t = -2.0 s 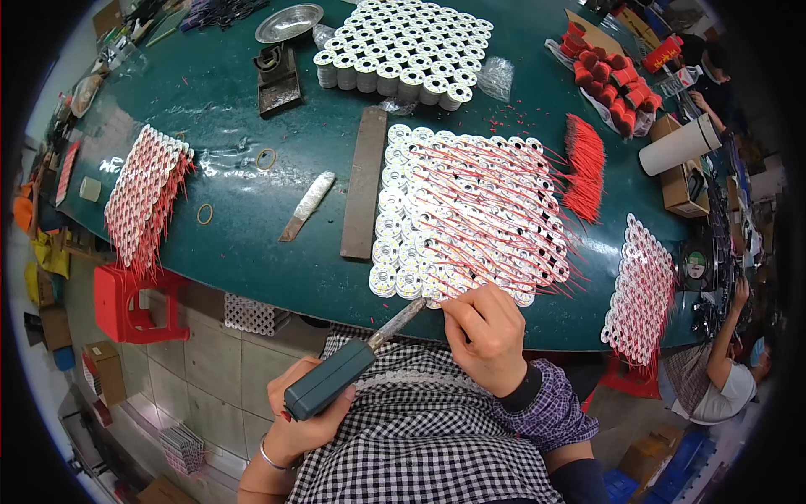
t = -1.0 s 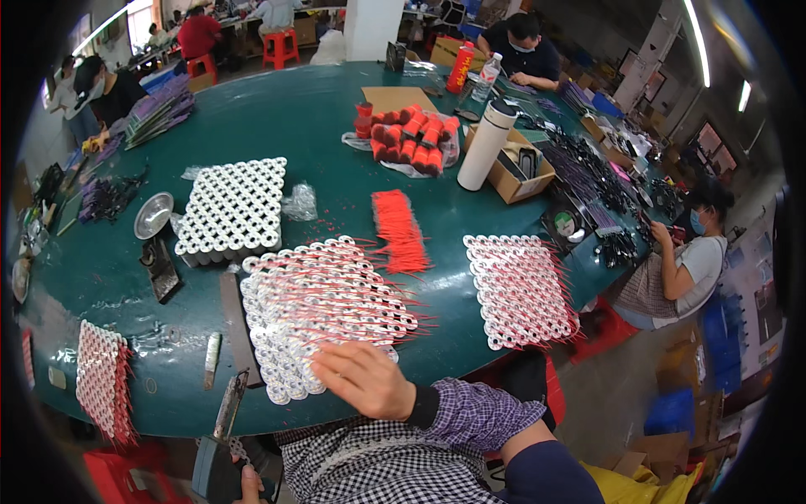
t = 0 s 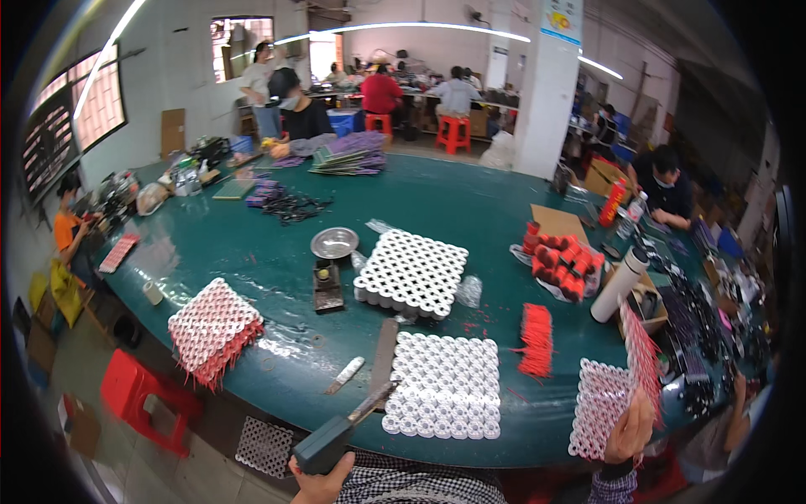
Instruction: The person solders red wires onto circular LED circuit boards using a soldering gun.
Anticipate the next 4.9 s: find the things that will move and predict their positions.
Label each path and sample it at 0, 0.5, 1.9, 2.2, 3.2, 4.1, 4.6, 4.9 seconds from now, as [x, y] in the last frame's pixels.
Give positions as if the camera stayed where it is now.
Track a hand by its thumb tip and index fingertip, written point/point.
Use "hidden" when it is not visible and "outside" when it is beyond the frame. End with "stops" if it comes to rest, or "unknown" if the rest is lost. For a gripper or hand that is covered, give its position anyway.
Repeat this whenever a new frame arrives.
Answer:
dark green soldering gun: [330, 438] [383, 423] [396, 396] [385, 392] [336, 395] [359, 401] [335, 401] [337, 402]
white LED board panel with red wires: [640, 355] [614, 401] [611, 386] stops
left hand: [348, 455]/[336, 441] [396, 443]/[386, 428] [414, 416]/[404, 405] [401, 409]/[393, 400] [358, 413]/[339, 389] [379, 417]/[372, 411] [359, 422]/[338, 399] [356, 421]/[337, 402]
right hand: [635, 407]/[638, 396] [565, 436]/[573, 419] [479, 443]/[486, 416] [475, 442]/[486, 411] [533, 390]/[535, 374] [544, 374]/[546, 369] [547, 333]/[548, 332] [537, 336]/[537, 335]

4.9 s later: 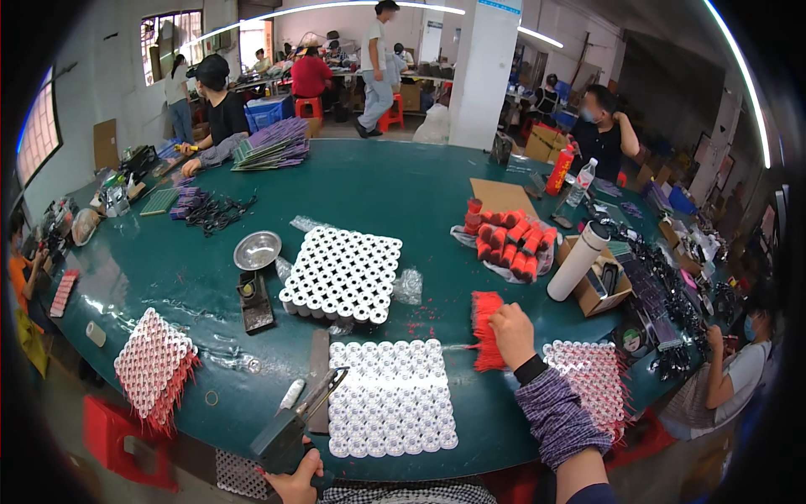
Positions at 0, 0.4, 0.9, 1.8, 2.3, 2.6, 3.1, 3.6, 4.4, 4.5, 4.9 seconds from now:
dark green soldering gun: [286, 432] [290, 431] [306, 433] [312, 430] [315, 428] [312, 429] [309, 433] [311, 439] [348, 405] stops
small bunch of red wires: hidden hidden hidden [496, 315] [499, 314] [502, 313] [511, 317] [487, 357] [395, 404] [382, 412] [390, 414]
left hand: [310, 451]/[286, 432] [321, 450]/[308, 437] [329, 450]/[313, 438] [333, 445]/[325, 436] [335, 445]/[326, 435] [334, 445]/[326, 437] [335, 450]/[327, 441] [337, 458]/[328, 447] [385, 428]/[369, 415] [391, 426]/[375, 414] [383, 423]/[374, 420]
right hand: [492, 324]/[491, 323] [492, 321]/[491, 320] [498, 320]/[498, 319] [501, 316]/[500, 315] [505, 315]/[504, 314] [504, 314]/[504, 313] [519, 321]/[517, 320] [497, 376]/[502, 376] [416, 416]/[401, 402] [406, 420]/[389, 408] [404, 424]/[390, 413]

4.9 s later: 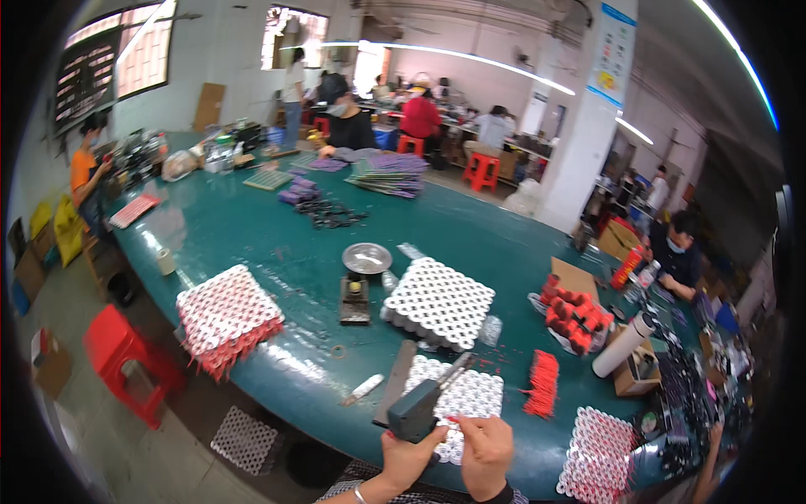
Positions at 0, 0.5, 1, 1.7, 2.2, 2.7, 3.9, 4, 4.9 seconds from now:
dark green soldering gun: [418, 407] [404, 400] [431, 413] [441, 419] [418, 424] [396, 449] [421, 485] [421, 485] [413, 486]
small bunch of red wires: [455, 420] [442, 426] [457, 432] [460, 447] [522, 436] [508, 443] [487, 461] stops
left hand: [445, 426]/[436, 423] [436, 429]/[417, 405] [454, 435]/[443, 426] [463, 439]/[456, 433] [442, 447]/[432, 427] [416, 473]/[405, 445] [425, 496]/[422, 486] stops
right hand: [462, 431]/[457, 418] [456, 438]/[453, 419] [471, 435]/[467, 429] [468, 452]/[465, 443] [528, 444]/[530, 447] [516, 447]/[514, 445] unknown

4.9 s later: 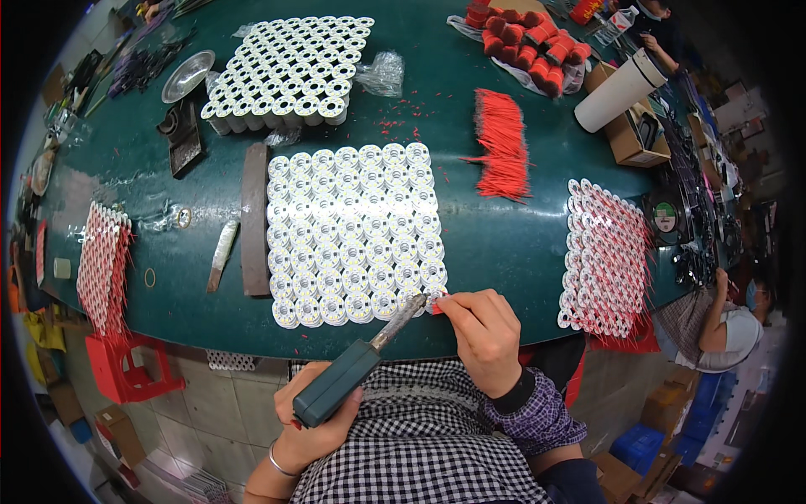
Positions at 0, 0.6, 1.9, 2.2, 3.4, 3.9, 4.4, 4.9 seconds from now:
dark green soldering gun: [344, 375] [346, 377] [310, 326] [300, 332] [347, 353] [333, 356] [339, 348] [347, 346]
small bunch of red wires: [437, 306] [437, 309] [454, 274] [441, 273] [435, 285] [435, 286] [443, 279] [443, 278]
left hand: [359, 390]/[348, 375] [361, 392]/[353, 379] [338, 367]/[334, 324] [336, 373]/[319, 331] [360, 373]/[347, 350] [352, 372]/[343, 354] [356, 364]/[348, 345] [361, 362]/[352, 346]
right hand: [455, 316]/[446, 300] [455, 319]/[446, 302] [467, 280]/[460, 273] [455, 279]/[450, 270] [450, 294]/[444, 279] [451, 295]/[447, 280] [456, 289]/[453, 274] unknown

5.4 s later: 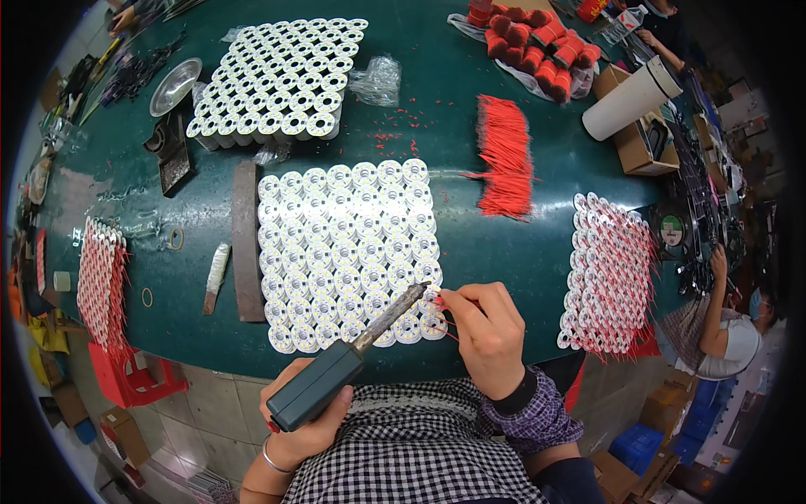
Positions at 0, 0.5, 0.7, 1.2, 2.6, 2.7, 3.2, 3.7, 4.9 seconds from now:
dark green soldering gun: [322, 377] [318, 360] [322, 356] [332, 354] [343, 347] [343, 347] [318, 350] [318, 333] [320, 331]
small bunch of red wires: [440, 300] [431, 281] [427, 285] [426, 287] [435, 282] [435, 282] [433, 278] [424, 258] [423, 259]
left hand: [347, 392]/[336, 370] [342, 375]/[329, 353] [342, 373]/[331, 350] [350, 374]/[340, 360] [354, 367]/[345, 353] [355, 365]/[345, 354] [341, 368]/[329, 344] [338, 353]/[327, 330] [338, 349]/[331, 330]
right hand: [457, 313]/[451, 294] [451, 294]/[443, 276] [447, 296]/[438, 280] [445, 297]/[436, 281] [451, 291]/[446, 275] [450, 291]/[445, 276] [453, 287]/[447, 272] [441, 269]/[434, 252] [439, 269]/[434, 255]

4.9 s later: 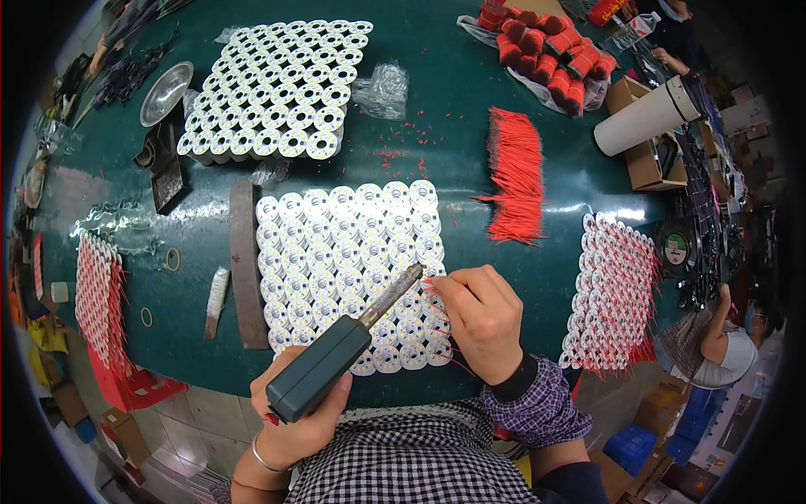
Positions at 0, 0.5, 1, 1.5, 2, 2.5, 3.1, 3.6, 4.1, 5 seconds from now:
dark green soldering gun: [326, 360] [340, 358] [311, 398] [344, 347] [347, 342] [80, 314] [219, 306] [259, 301] [256, 310] [254, 317]
small bunch of red wires: [429, 285] [430, 286] [441, 282] [440, 275] [436, 272] [425, 282] [495, 237] [500, 236] [503, 229] [510, 224]
left hand: [345, 378]/[337, 360] [351, 376]/[341, 363] [336, 397]/[325, 379] [357, 368]/[347, 353] [356, 364]/[345, 352] [150, 368]/[103, 312] [268, 355]/[250, 336] [295, 346]/[272, 303] [293, 351]/[266, 305] [295, 357]/[267, 315]
right hand: [446, 294]/[441, 281] [446, 293]/[441, 282] [454, 289]/[450, 278] [454, 285]/[452, 274] [451, 282]/[448, 269] [438, 292]/[434, 283] [498, 247]/[502, 240] [506, 246]/[508, 241] [509, 241]/[512, 232] [514, 235]/[518, 231]

